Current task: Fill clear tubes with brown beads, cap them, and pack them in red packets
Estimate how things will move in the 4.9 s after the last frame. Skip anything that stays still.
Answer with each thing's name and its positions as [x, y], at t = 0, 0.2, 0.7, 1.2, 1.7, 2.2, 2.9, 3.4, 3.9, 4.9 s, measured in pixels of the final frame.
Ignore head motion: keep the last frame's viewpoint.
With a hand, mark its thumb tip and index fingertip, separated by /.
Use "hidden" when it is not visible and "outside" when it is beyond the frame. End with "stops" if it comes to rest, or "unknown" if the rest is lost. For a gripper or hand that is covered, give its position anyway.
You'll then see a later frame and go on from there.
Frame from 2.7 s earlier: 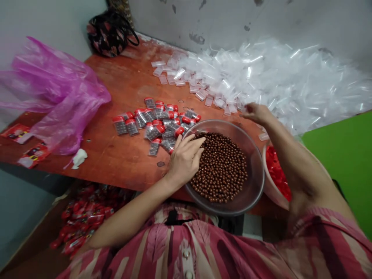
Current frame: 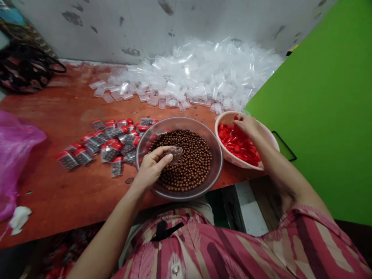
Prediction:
clear plastic tube: [174, 154] [178, 155] [175, 149] [179, 147] [181, 149] [183, 148] [179, 153] [173, 148] [178, 152] [121, 151]
red plastic cap: [237, 118] [243, 111] [183, 144] [188, 141] [189, 140] [191, 140] [179, 148] [175, 145] [184, 149] [132, 147]
left hand: [176, 155]/[176, 149] [175, 157]/[178, 151] [162, 153]/[165, 146] [167, 155]/[171, 147] [170, 157]/[176, 149] [172, 157]/[177, 147] [168, 159]/[174, 150] [164, 157]/[168, 146] [169, 159]/[173, 151] [150, 150]/[150, 136]
right hand: [234, 122]/[236, 124] [236, 113]/[239, 116] [176, 147]/[177, 146] [184, 148]/[177, 142] [186, 155]/[173, 157] [184, 148]/[177, 138] [173, 156]/[165, 154] [170, 152]/[162, 145] [179, 150]/[177, 147] [185, 106]/[182, 106]

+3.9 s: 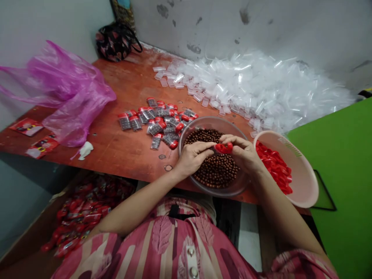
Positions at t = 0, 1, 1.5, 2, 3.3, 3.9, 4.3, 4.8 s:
clear plastic tube: [214, 149] [165, 130] stops
red plastic cap: [223, 148] [175, 130] stops
clear plastic tube: hidden hidden hidden hidden [220, 151] [213, 152] [210, 150] [215, 152]
left hand: [215, 151]/[220, 146] [197, 137]/[202, 125] [202, 142]/[205, 137] [199, 138]/[203, 134] [225, 158]/[225, 149] [222, 156]/[220, 147] [222, 151]/[220, 146] [224, 152]/[222, 148]
right hand: [229, 147]/[225, 144] [228, 111]/[225, 110] unknown

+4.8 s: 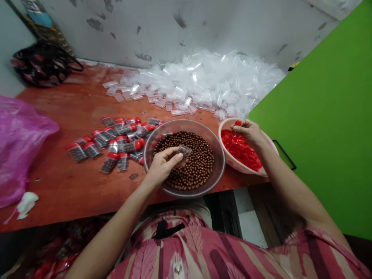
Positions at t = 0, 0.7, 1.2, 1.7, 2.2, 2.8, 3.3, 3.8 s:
clear plastic tube: [184, 154] [176, 150] [182, 151] [181, 154] [171, 149] [178, 153] [150, 155] [129, 156]
red plastic cap: [238, 123] [183, 143] [188, 141] [186, 153] [177, 143] [185, 150] [154, 159] [131, 165]
left hand: [185, 154]/[186, 150] [175, 153]/[178, 146] [179, 155]/[182, 146] [177, 158]/[183, 151] [173, 151]/[176, 143] [176, 156]/[182, 147] [142, 139]/[139, 124] [163, 149]/[166, 139]
right hand: [232, 128]/[239, 127] [184, 151]/[182, 139] [189, 147]/[184, 134] [187, 157]/[178, 152] [194, 145]/[192, 137] [180, 150]/[170, 150] [183, 113]/[181, 110] [173, 113]/[171, 109]

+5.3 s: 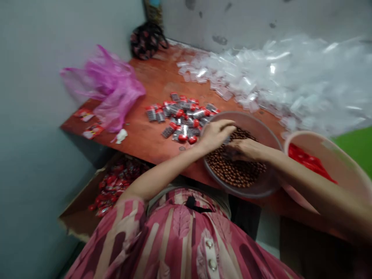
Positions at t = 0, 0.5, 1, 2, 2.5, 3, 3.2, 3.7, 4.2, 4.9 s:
clear plastic tube: [228, 148] hidden hidden [235, 150] [225, 149] [226, 149] [232, 148] [238, 146] [236, 149] [235, 143]
red plastic cap: hidden hidden hidden hidden hidden hidden [329, 165] [247, 143] [244, 146] [242, 139]

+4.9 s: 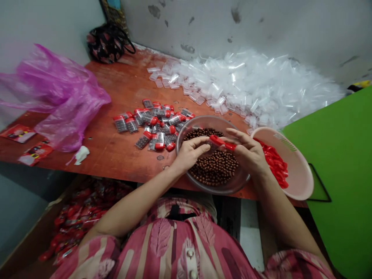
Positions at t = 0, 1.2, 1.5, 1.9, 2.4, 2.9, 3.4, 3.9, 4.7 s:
clear plastic tube: [211, 145] [191, 130] [163, 129] [163, 129] [163, 129] [163, 129] hidden hidden hidden
red plastic cap: [216, 140] [200, 127] [187, 129] [172, 130] stops
clear plastic tube: hidden hidden hidden [221, 103] [207, 154] [207, 154] [208, 153] [222, 147] [216, 146]
left hand: [212, 147]/[215, 139] [195, 133]/[197, 123] [193, 139]/[197, 129] [193, 142]/[198, 137] [194, 142]/[198, 139] [194, 142]/[197, 138] [197, 142]/[203, 134] [221, 153]/[221, 144] [218, 151]/[216, 143]
right hand: [232, 148]/[225, 132] [227, 123]/[214, 124] [230, 111]/[225, 109] [224, 106]/[223, 103] [210, 157]/[204, 149] [212, 151]/[212, 152] [211, 162]/[205, 148] [226, 156]/[223, 141] [262, 160]/[257, 156]

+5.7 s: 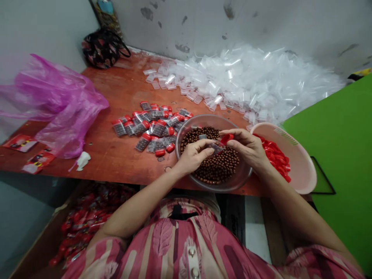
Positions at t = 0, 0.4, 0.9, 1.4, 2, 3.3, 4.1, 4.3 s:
clear plastic tube: [202, 137] [202, 137] [202, 137] hidden hidden hidden [215, 145] [216, 149]
clear plastic tube: [217, 146] [212, 148] [212, 155] [202, 147] [206, 151] [155, 131] stops
red plastic cap: [228, 139] [219, 144] [218, 153] [210, 139] [215, 147] hidden hidden hidden
left hand: [214, 149]/[219, 143] [211, 150]/[216, 144] [212, 156]/[217, 150] [208, 144]/[212, 136] [210, 150]/[218, 144] [189, 139]/[196, 133] [214, 149]/[219, 140] [215, 153]/[220, 146]
right hand: [227, 142]/[224, 134] [220, 150]/[213, 140] [219, 157]/[212, 148] [226, 144]/[220, 128] [216, 145]/[207, 148] [200, 154]/[195, 154] [216, 154]/[211, 138] [220, 155]/[214, 144]

